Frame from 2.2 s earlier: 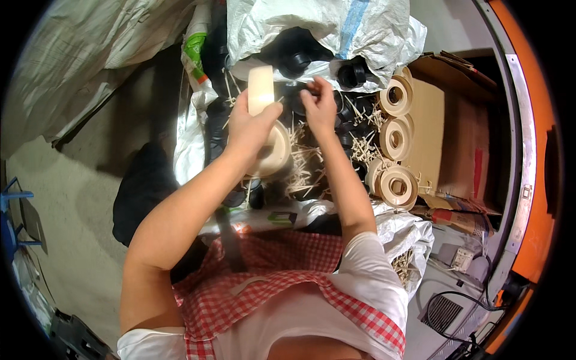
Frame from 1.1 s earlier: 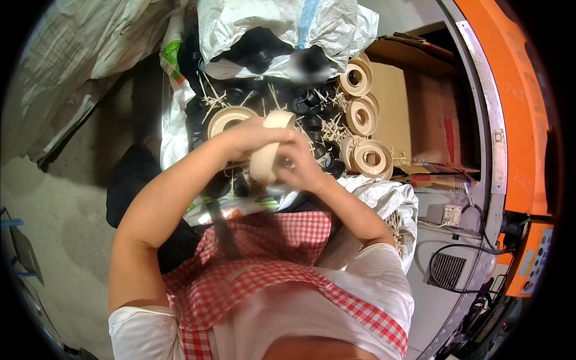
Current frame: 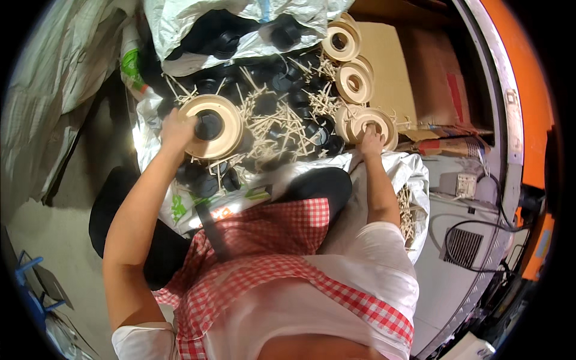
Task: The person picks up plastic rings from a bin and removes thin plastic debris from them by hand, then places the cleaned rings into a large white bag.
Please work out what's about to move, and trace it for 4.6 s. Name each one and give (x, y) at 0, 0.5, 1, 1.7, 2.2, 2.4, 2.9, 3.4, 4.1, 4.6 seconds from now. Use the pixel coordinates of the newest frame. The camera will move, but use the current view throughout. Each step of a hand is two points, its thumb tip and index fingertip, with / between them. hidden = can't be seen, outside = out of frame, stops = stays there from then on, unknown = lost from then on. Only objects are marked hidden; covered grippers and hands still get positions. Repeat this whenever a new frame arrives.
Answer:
beige plastic ring: (373, 130) (225, 83) (215, 79) (239, 142) (249, 110) (246, 110) (209, 120) (199, 120) stops
beige plastic ring: (349, 121) (349, 121) (349, 121) (349, 121) (349, 121) (349, 121) (356, 123) (268, 80) (264, 104) (263, 107)
black plastic cap: hidden hidden hidden (258, 144) (235, 132) (226, 128) (209, 119) (196, 120) stops
left hand: (192, 119)/(180, 108) (238, 84)/(232, 75) (244, 81)/(234, 67) (259, 117)/(264, 110) (264, 130)/(258, 105) (254, 128)/(248, 102) (195, 109)/(171, 91) (244, 79)/(243, 68) (275, 118)/(268, 87) (273, 124)/(262, 94)
right hand: (357, 142)/(366, 131) (265, 85)/(269, 74) (274, 117)/(283, 102) (266, 152)/(249, 127) (260, 120)/(266, 104) (255, 130)/(253, 125) (349, 124)/(362, 122) (294, 79)/(292, 76) (266, 125)/(268, 113) (267, 129)/(277, 103)

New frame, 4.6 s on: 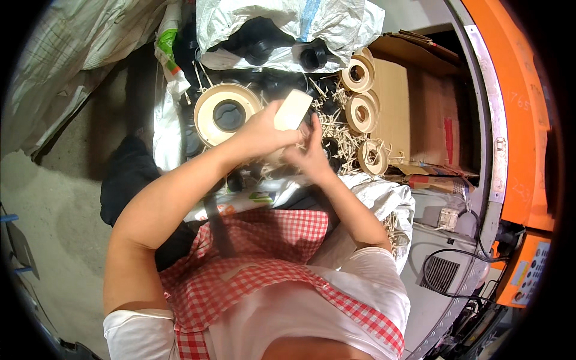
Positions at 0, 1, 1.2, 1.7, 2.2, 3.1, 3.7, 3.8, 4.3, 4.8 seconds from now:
beige plastic ring: hidden hidden hidden hidden hidden hidden hidden hidden (235, 151) (241, 119)
beige plastic ring: hidden hidden hidden hidden hidden hidden hidden hidden (232, 141) (231, 114)
beige plastic ring: (229, 116) hidden hidden hidden hidden hidden hidden hidden (231, 129) (220, 105)
beige plastic ring: (290, 117) (231, 114) (229, 108) (229, 108) (229, 108) (229, 108) (229, 108) (229, 108) (232, 114) (208, 93)
beige plastic ring: (362, 113) (360, 114) (346, 110) (295, 84) (299, 94) (301, 125) (293, 123) (293, 122) (227, 99) (197, 82)
left hand: (300, 133)/(291, 105) (211, 97)/(202, 75) (213, 87)/(223, 57) (298, 106)/(292, 91) (311, 117)/(300, 85) (310, 156)/(311, 129) (300, 154)/(297, 119) (300, 156)/(296, 119) (235, 134)/(253, 93) (197, 114)/(187, 68)
right hand: (288, 137)/(298, 116) (342, 132)/(346, 129) (335, 116)/(343, 109) (325, 93)/(334, 91) (326, 113)/(326, 109) (297, 149)/(291, 125) (310, 134)/(288, 142) (302, 149)/(301, 143) (259, 137)/(253, 141) (240, 118)/(245, 108)

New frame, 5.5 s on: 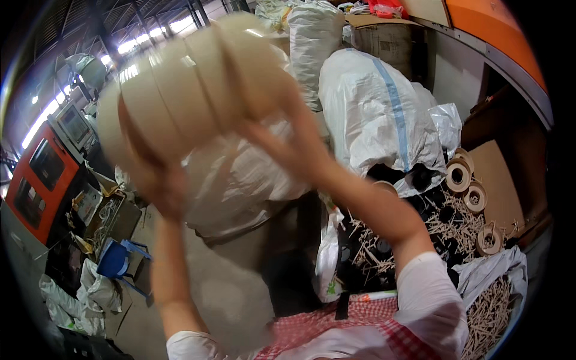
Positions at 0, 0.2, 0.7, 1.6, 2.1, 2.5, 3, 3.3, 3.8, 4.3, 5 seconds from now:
beige plastic ring: (261, 67) (197, 81) hidden hidden hidden hidden hidden hidden hidden hidden hidden
beige plastic ring: (220, 79) (183, 82) hidden hidden hidden hidden hidden hidden hidden hidden hidden
beige plastic ring: (184, 94) (167, 85) hidden hidden hidden hidden hidden hidden hidden hidden hidden
beige plastic ring: (151, 110) (153, 86) hidden hidden hidden hidden hidden hidden hidden hidden hidden
beige plastic ring: (121, 126) (136, 91) hidden hidden hidden hidden hidden hidden hidden hidden hidden
beige plastic ring: (490, 239) (490, 239) (490, 239) (411, 238) (368, 200) (391, 238) (390, 247) (392, 226) (386, 249) (386, 245) (394, 230)
black plastic cap: hidden hidden hidden hidden hidden (401, 235) (396, 246) hidden hidden hidden hidden
left hand: (160, 136)/(131, 125) (122, 116)/(105, 116) (349, 249)/(358, 230) (406, 230)/(399, 231) (377, 203)/(366, 194) (388, 227)/(391, 221) (392, 233)/(397, 233) (392, 233)/(391, 217) (392, 233)/(393, 236) (392, 236)/(393, 233) (393, 243)/(394, 222)
right hand: (242, 142)/(268, 74) (219, 160)/(217, 135) (429, 237)/(434, 228) (420, 233)/(424, 224) (387, 250)/(387, 240) (402, 229)/(400, 223) (394, 254)/(385, 246) (390, 242)/(402, 213) (395, 256)/(385, 242) (395, 256)/(389, 235) (394, 231)/(390, 232)

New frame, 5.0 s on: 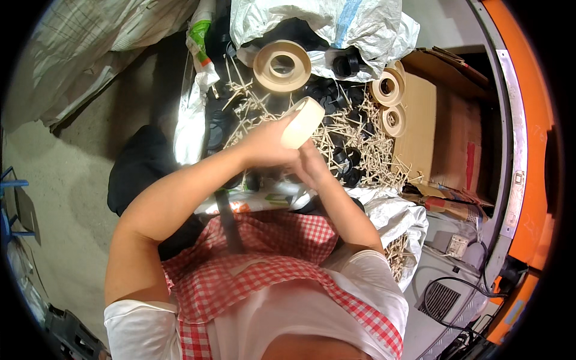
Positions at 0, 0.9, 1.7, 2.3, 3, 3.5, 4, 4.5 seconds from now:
beige plastic ring: (301, 126) (294, 135) (291, 128) (255, 150) stops
beige plastic ring: (282, 66) (282, 66) (282, 66) (284, 68) (263, 76) (284, 137) (295, 118) (262, 131)
black plastic cap: hidden hidden hidden hidden (307, 98) (296, 148) (277, 139) (262, 131)
left hand: (300, 153)/(305, 116) (300, 150)/(297, 132) (297, 145)/(296, 124) (276, 113)/(245, 90) (282, 92)/(273, 78) (304, 123)/(302, 124) (301, 140)/(298, 120) (245, 121)/(238, 103)
right hand: (301, 130)/(290, 122) (299, 137)/(278, 140) (288, 146)/(296, 127) (303, 80)/(307, 78) (316, 95)/(316, 92) (291, 154)/(291, 127) (302, 132)/(286, 131) (350, 118)/(360, 110)

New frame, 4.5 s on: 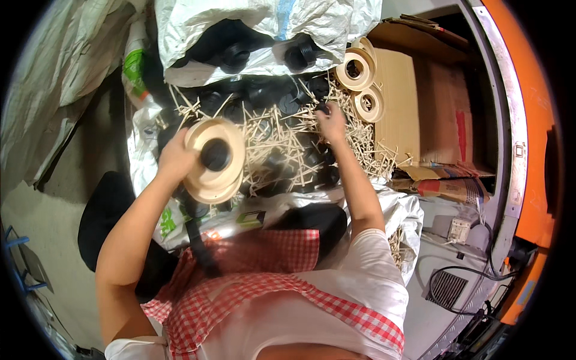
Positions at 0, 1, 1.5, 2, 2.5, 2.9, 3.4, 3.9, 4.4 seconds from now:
beige plastic ring: (355, 69) (298, 121) (226, 117) (216, 109) (240, 165) (250, 143) (197, 164) (189, 161) (189, 161)
beige plastic ring: (367, 103) (330, 148) (325, 153) (325, 153) (325, 153) (325, 153) (334, 138) (187, 95) (207, 104)
black plastic cap: (215, 155) (201, 155) (201, 155) (201, 155) (201, 155) (201, 155) hidden hidden hidden
black plastic cap: hidden hidden hidden (278, 112) (257, 179) hidden hidden hidden (183, 164)
left hand: (195, 149)/(186, 130) (277, 145)/(261, 124) (235, 115)/(227, 101) (239, 121)/(228, 97) (254, 165)/(263, 144) (252, 177)/(246, 131) (201, 141)/(188, 107) (224, 106)/(211, 91) (242, 124)/(232, 92)
right hand: (316, 113)/(325, 101) (313, 159)/(316, 148) (278, 113)/(279, 96) (276, 123)/(280, 108) (251, 181)/(253, 157) (260, 154)/(262, 142) (319, 137)/(343, 132) (270, 95)/(278, 89) (272, 106)/(277, 102)

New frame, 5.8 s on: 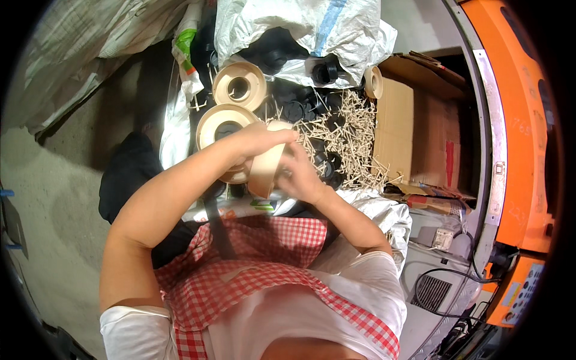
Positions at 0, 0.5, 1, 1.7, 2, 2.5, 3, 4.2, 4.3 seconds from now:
beige plastic ring: (269, 159) (288, 123) (240, 135) (231, 134) stops
beige plastic ring: (239, 87) (239, 87) (242, 89) (253, 56) (252, 59) (292, 94) (286, 113) (234, 115) (228, 118)
black plastic cap: (285, 169) (263, 152) (240, 134) (231, 131) (231, 131) (231, 131) (231, 131) hidden hidden
left hand: (293, 139)/(288, 142) (296, 145)/(293, 125) (232, 115)/(225, 97) (257, 66)/(253, 67) (265, 67)/(255, 61) (305, 112)/(298, 80) (304, 135)/(304, 113) (240, 149)/(255, 108) (232, 151)/(246, 112)
right hand: (278, 170)/(279, 140) (294, 138)/(288, 140) (266, 87)/(271, 89) (297, 77)/(297, 76) (295, 110)/(306, 96) (295, 117)/(299, 105) (295, 130)/(301, 114) (256, 159)/(251, 163) (253, 159)/(246, 162)

